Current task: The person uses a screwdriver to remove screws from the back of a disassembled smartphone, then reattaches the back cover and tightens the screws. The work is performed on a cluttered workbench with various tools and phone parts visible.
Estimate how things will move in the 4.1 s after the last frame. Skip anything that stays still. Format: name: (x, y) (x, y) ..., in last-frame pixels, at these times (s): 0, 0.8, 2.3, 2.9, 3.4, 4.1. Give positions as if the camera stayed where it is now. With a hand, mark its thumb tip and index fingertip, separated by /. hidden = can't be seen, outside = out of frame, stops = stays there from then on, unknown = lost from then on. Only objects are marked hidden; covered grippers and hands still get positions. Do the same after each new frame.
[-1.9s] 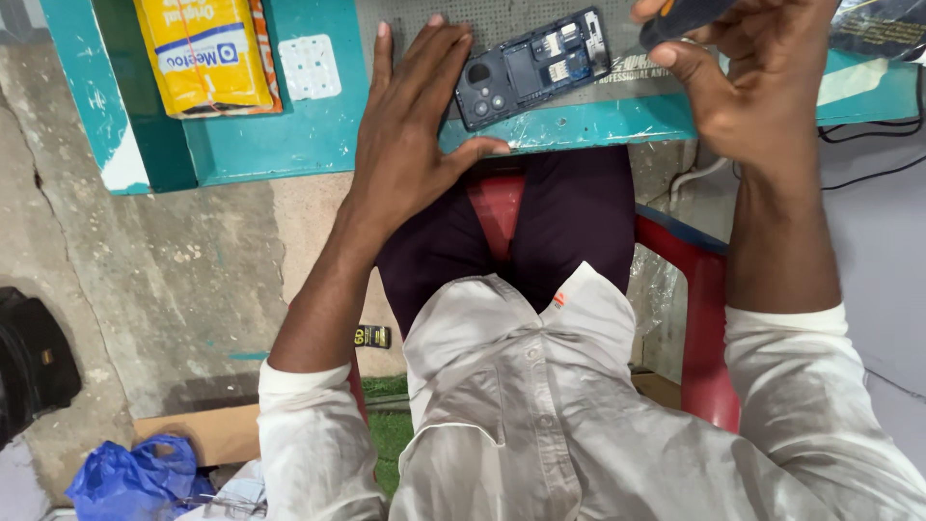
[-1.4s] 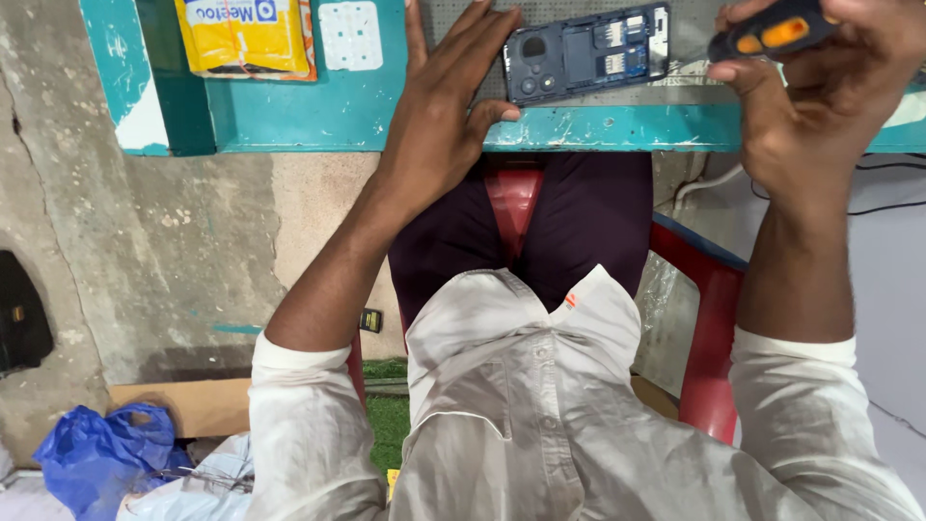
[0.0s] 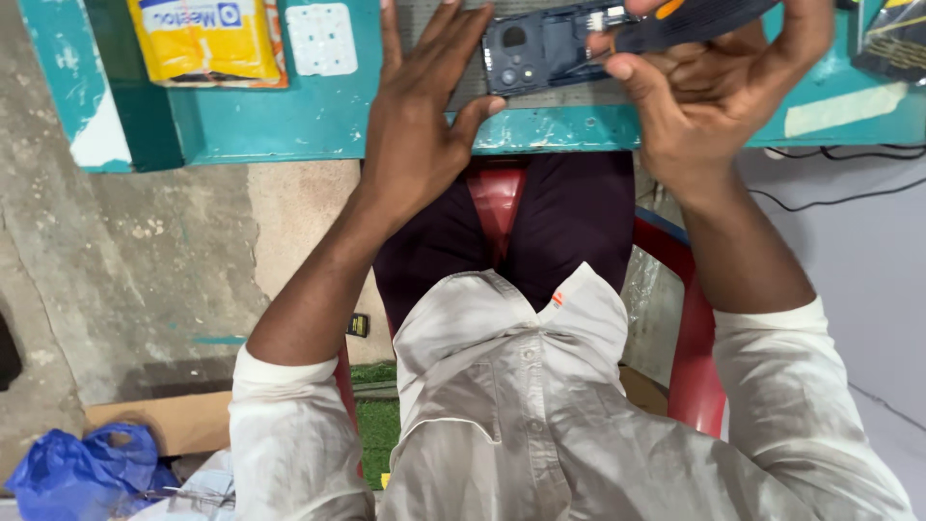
black and orange screwdriver: (677, 20) (561, 45) (518, 46) (519, 42) (530, 45) (554, 46)
opened dark blue phone: (564, 48) (550, 38) (552, 62) stops
left hand: (499, 104)/(483, 7) (494, 104)/(480, 4) (461, 92)/(477, 10) (481, 96)/(500, 24) (482, 95)/(483, 17) (496, 103)/(484, 19)
right hand: (622, 43)/outside (519, 87)/(619, 9) (495, 73)/(512, 17) (507, 72)/(544, 9) (506, 85)/(574, 8) (533, 81)/outside

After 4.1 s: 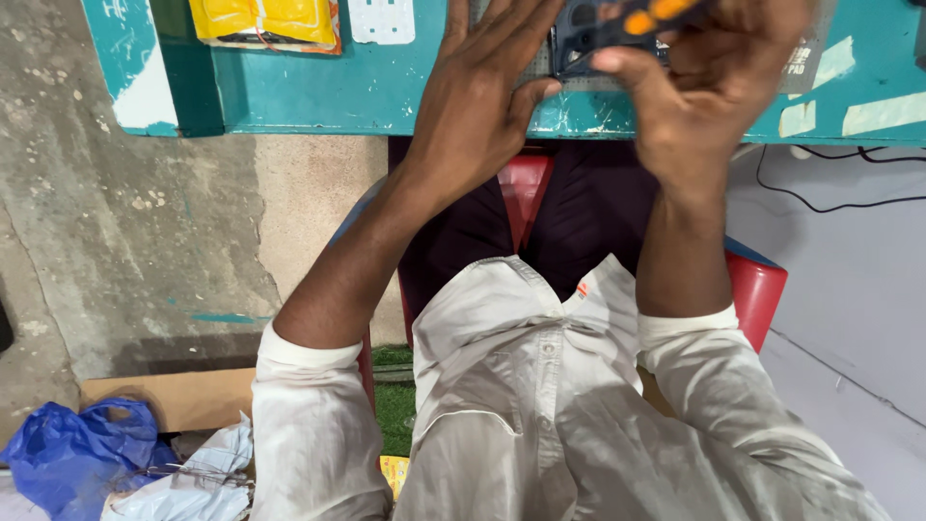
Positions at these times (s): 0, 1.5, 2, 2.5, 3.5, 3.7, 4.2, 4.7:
black and orange screwdriver: (644, 20) (762, 41) (774, 34) (814, 17) (805, 13) (796, 14) (791, 10) outside
opened dark blue phone: (619, 41) (625, 38) (529, 3) outside (588, 14) (592, 15) stops
left hand: (553, 80)/outside (559, 104)/outside (527, 55)/outside (571, 58)/(604, 10) (606, 83)/outside (608, 82)/outside (611, 79)/outside (614, 74)/outside
right hand: (606, 58)/outside (698, 50)/(898, 21) (714, 41)/(907, 29) (766, 31)/outside (727, 32)/outside (722, 30)/outside (701, 42)/outside (701, 33)/outside

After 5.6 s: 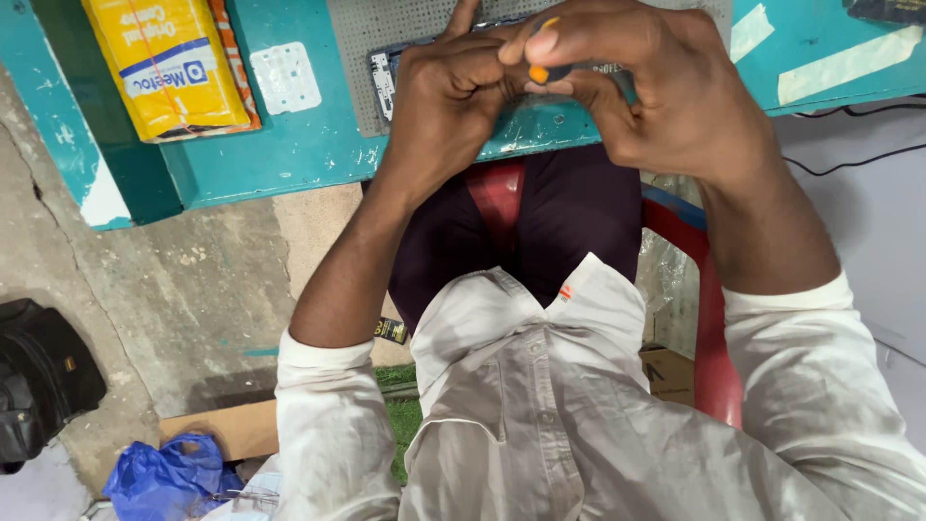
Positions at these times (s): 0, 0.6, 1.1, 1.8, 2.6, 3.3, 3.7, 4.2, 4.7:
black and orange screwdriver: (547, 61) (550, 60) (556, 51) (550, 58) (568, 37) (571, 41) (580, 38) (579, 43) (577, 53)
left hand: (511, 73)/(532, 76) (533, 71)/(534, 71) (534, 67)/(530, 70) (548, 78)/(526, 70) (493, 33)/(507, 9) (460, 36)/(473, 11) (460, 37)/(473, 10) (462, 33)/(472, 1) (462, 33)/(473, 1)
right hand: (559, 73)/(555, 52) (556, 63)/(555, 40) (518, 94)/(568, 32) (528, 85)/(562, 37) (566, 49)/(587, 15) (586, 61)/(586, 26) (555, 90)/(599, 21) (548, 96)/(600, 22) (556, 99)/(585, 37)

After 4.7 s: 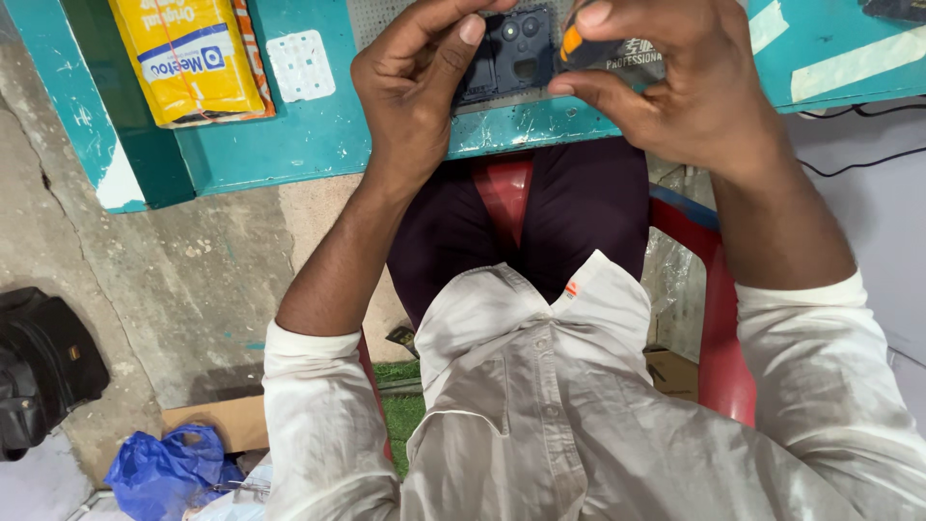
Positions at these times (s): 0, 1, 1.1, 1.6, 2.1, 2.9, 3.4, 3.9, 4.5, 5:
black and orange screwdriver: (584, 43) (559, 34) (551, 37) (572, 41) (585, 33) (594, 6) (591, 11) (563, 62) (575, 57) (588, 44)
opened dark blue phone: (482, 59) (481, 64) (478, 66) (484, 62) (487, 63) (479, 48) (478, 27) (482, 66) (472, 76) (474, 67)
left hand: (474, 27)/outside (475, 30)/outside (475, 32)/outside (478, 32)/outside (487, 61)/(510, 33) (496, 90)/(455, 17) (490, 77)/(450, 1) (493, 106)/(453, 39) (487, 112)/(446, 48) (487, 109)/(445, 42)
right hand: (563, 91)/(593, 24) (548, 81)/(574, 24) (544, 95)/(571, 32) (548, 99)/(597, 24) (549, 89)/outside (565, 71)/outside (559, 61)/outside (550, 106)/(567, 35) (552, 105)/(580, 30) (560, 88)/(616, 0)

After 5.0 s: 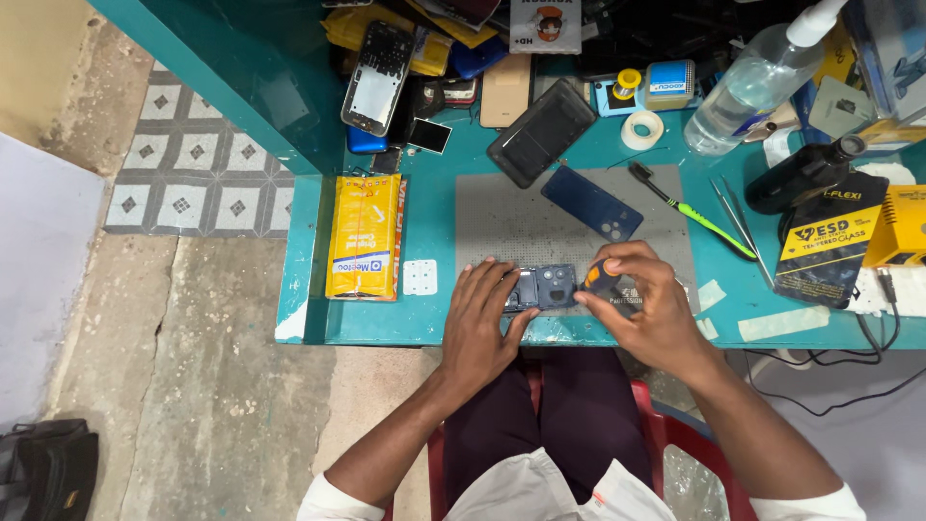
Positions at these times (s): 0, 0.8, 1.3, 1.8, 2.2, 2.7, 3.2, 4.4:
black and orange screwdriver: (598, 281) (587, 286) (583, 287) (589, 280) (592, 284) (595, 273) (594, 270) (654, 242)
right hand: (582, 303)/(611, 262) (571, 310)/(593, 273) (568, 309)/(589, 273) (575, 308)/(595, 267) (579, 307)/(600, 269) (586, 303)/(600, 267) (587, 299)/(607, 262) (645, 272)/(674, 235)

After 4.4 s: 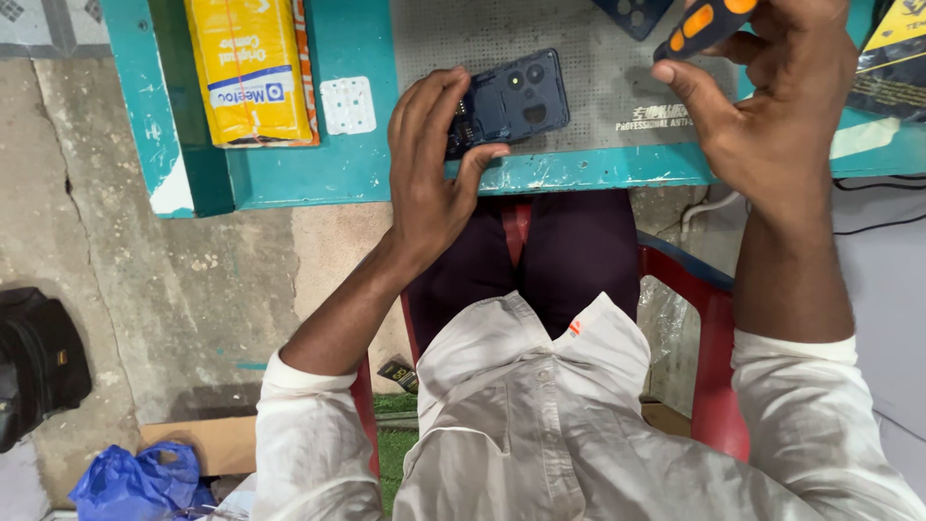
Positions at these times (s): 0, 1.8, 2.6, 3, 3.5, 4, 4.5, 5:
black and orange screwdriver: (700, 25) (651, 79) (648, 87) (649, 83) (665, 75) hidden hidden hidden
opened dark blue phone: (499, 106) (462, 116) (430, 101) (444, 90) (464, 99) (595, 110) (602, 126) (587, 119)
left hand: (504, 147)/(462, 80) (523, 107)/(513, 92) (482, 73)/(468, 100) (473, 70)/(455, 81) (477, 80)/(459, 64) (557, 160)/(567, 89) (561, 157)/(561, 90) (552, 170)/(545, 79)
right hand: (675, 79)/(743, 8) (685, 111)/(691, 90) (658, 119)/(698, 84) (661, 116)/(696, 88) (686, 103)/(694, 79) (722, 89)/(703, 69) (725, 90)/(717, 71) (710, 102)/(722, 69)

